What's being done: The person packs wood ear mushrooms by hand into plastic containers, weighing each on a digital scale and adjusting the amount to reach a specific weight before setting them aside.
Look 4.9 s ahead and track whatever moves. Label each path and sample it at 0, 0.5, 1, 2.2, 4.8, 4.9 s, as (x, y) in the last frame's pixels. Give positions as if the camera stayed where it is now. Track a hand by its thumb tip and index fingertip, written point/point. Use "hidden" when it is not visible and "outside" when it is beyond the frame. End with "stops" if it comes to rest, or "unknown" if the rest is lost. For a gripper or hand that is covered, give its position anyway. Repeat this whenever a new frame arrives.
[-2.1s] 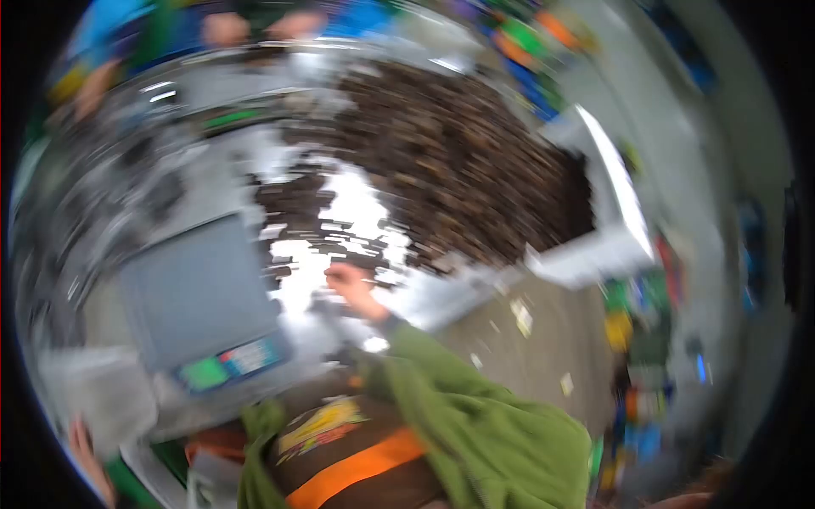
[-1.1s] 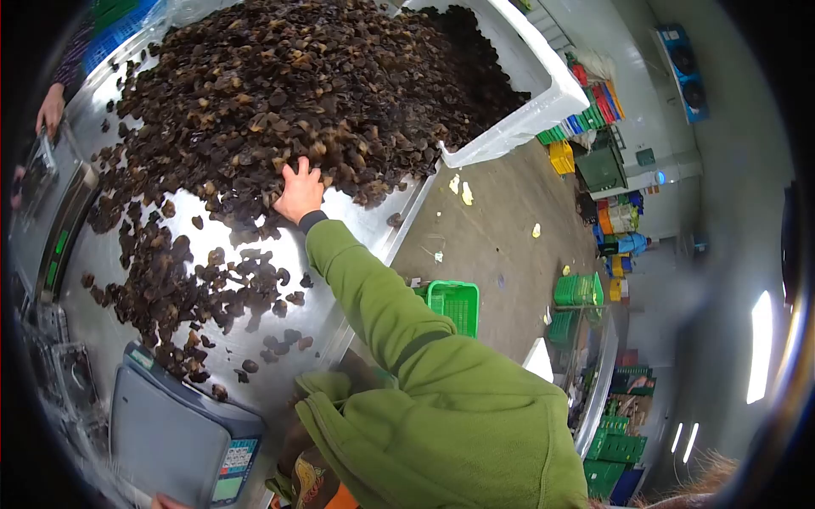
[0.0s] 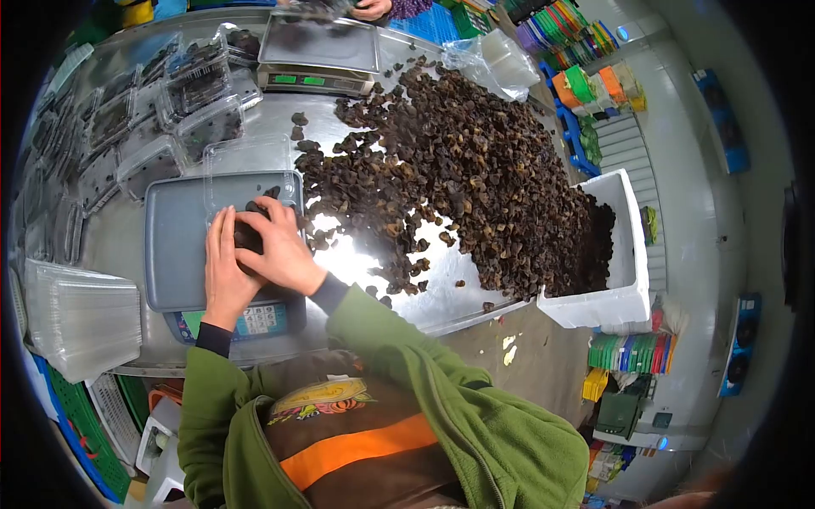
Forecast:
clear plastic clamshell container: (252, 210) (251, 225) (244, 228) (252, 236) hidden hidden
left hand: (269, 260)/(227, 208) (266, 257)/(240, 213) (272, 264)/(231, 208) (235, 274)/(209, 265) unknown
right hand: (249, 244)/(248, 214) (327, 200)/(325, 190) (272, 180)/(272, 169) (296, 147)/(283, 161) unknown

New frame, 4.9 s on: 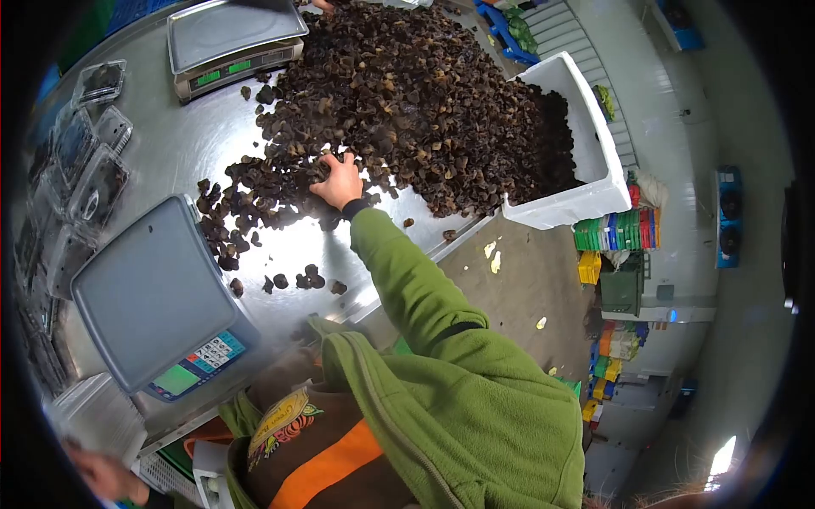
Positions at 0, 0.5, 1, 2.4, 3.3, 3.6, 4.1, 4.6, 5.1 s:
clear plastic clamshell container: hidden (165, 296) (143, 280) (146, 287) (146, 287) (146, 287) (146, 287) (146, 287) (160, 297)
handful of wood ear mushrooms: (326, 168) (314, 199) (146, 289) (153, 300) stops
right hand: (314, 187)/(323, 159) (302, 217)/(305, 187) (157, 322)/(133, 285) (324, 189)/(330, 179) (173, 216)/(177, 177) (185, 172)/(198, 138) (123, 207)/(124, 183) (161, 164)/(171, 110) (199, 273)/(196, 252)

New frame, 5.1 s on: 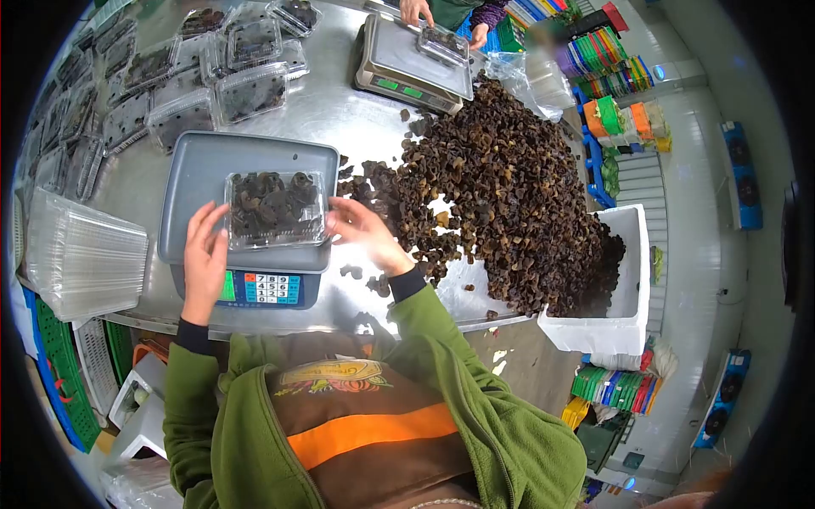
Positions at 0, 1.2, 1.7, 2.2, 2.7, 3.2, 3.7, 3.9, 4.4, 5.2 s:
clear plastic clamshell container: hidden hidden hidden hidden (289, 206) (279, 180) (274, 194) stops
handful of wood ear mushrooms: hidden hidden hidden hidden (392, 190) (273, 203) stops
small clump of wood ear mushrooms: hidden hidden hidden hidden hidden hidden (386, 242) (396, 233) (284, 187) hidden
left hand: (222, 229)/(224, 207) (71, 264)/(66, 268) (61, 270)/(53, 272) unknown
right hand: (335, 215)/(330, 200) (367, 248)/(419, 227) (407, 178)/(446, 145) unknown

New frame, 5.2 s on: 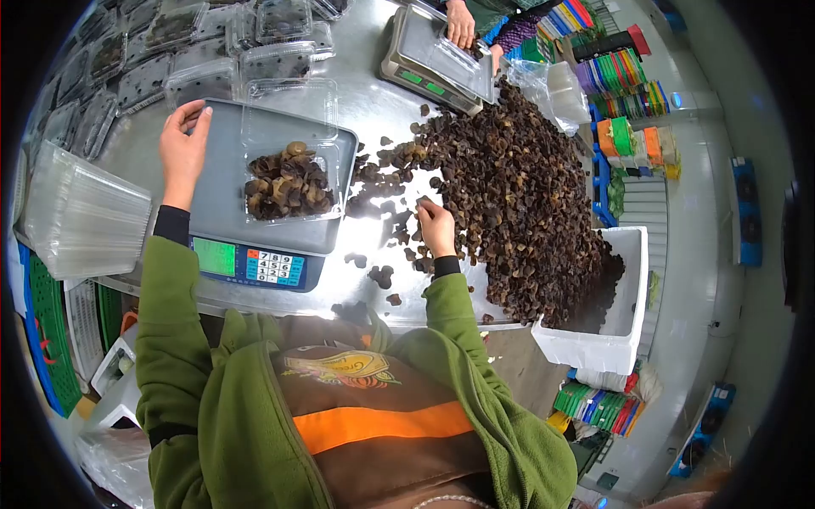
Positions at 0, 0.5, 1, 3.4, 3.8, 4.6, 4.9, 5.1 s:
handful of wood ear mushrooms: hidden hidden hidden hidden (457, 220) (287, 180) (294, 173) (291, 172)
left hand: (207, 110)/(201, 104) (235, 86)/(238, 100) (244, 202)/(243, 189) unknown
right hand: (419, 206)/(421, 202) (404, 188)/(415, 179) (350, 191)/(346, 181) unknown

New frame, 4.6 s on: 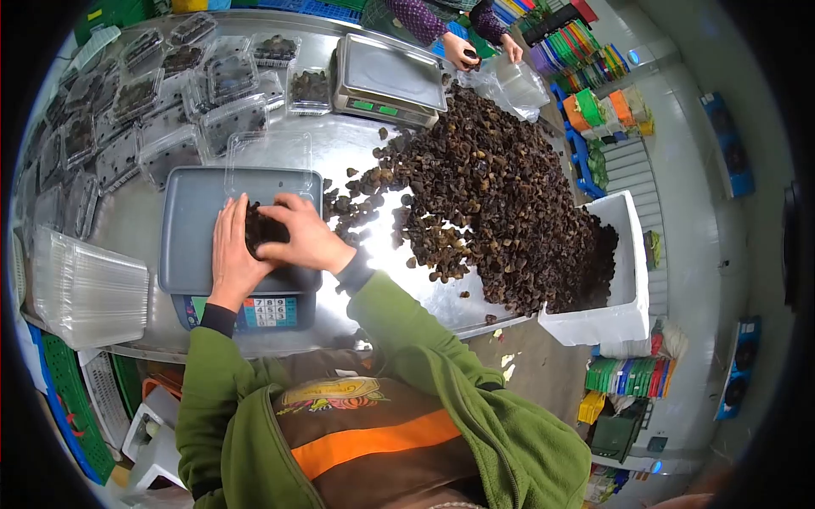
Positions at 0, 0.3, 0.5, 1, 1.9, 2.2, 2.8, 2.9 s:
left hand: (279, 253)/(244, 194) (270, 243)/(238, 192) (263, 247)/(228, 196) (171, 222)/(149, 209) (208, 149)/(199, 156) (205, 145)/(194, 147) (217, 122)/(220, 142) (212, 126)/(225, 143)
right hand: (273, 246)/(263, 206) (279, 212)/(278, 183) (279, 217)/(273, 197) (403, 237)/(401, 220) (353, 228)/(356, 221) (340, 291)/(340, 283) (335, 210)/(342, 192) (340, 209)/(342, 197)

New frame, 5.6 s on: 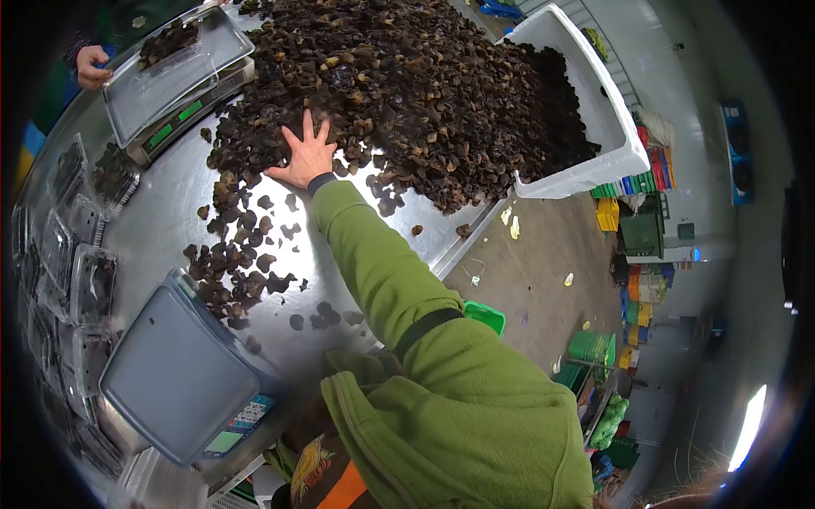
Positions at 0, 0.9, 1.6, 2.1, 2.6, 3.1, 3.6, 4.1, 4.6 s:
handful of wood ear mushrooms: hidden (196, 337) (186, 375) stops
small clump of wood ear mushrooms: hidden hidden (221, 303) (244, 283) (167, 383) hidden hidden hidden hidden
left hand: outside/(135, 508) (222, 409)/(135, 411) (184, 405)/(128, 409) (147, 461)/(130, 469) (153, 421)/(145, 405) (128, 447)/(121, 429) (146, 423)/(133, 414) (160, 418)/(155, 418) (167, 440)/(168, 418)
right hand: (271, 175)/(285, 124) (192, 375)/(170, 357) (230, 332)/(206, 299) (240, 302)/(235, 282) (179, 398)/(157, 374) (273, 262)/(272, 257) (314, 265)/(311, 242) (153, 308)/(149, 273) (181, 364)/(178, 346)

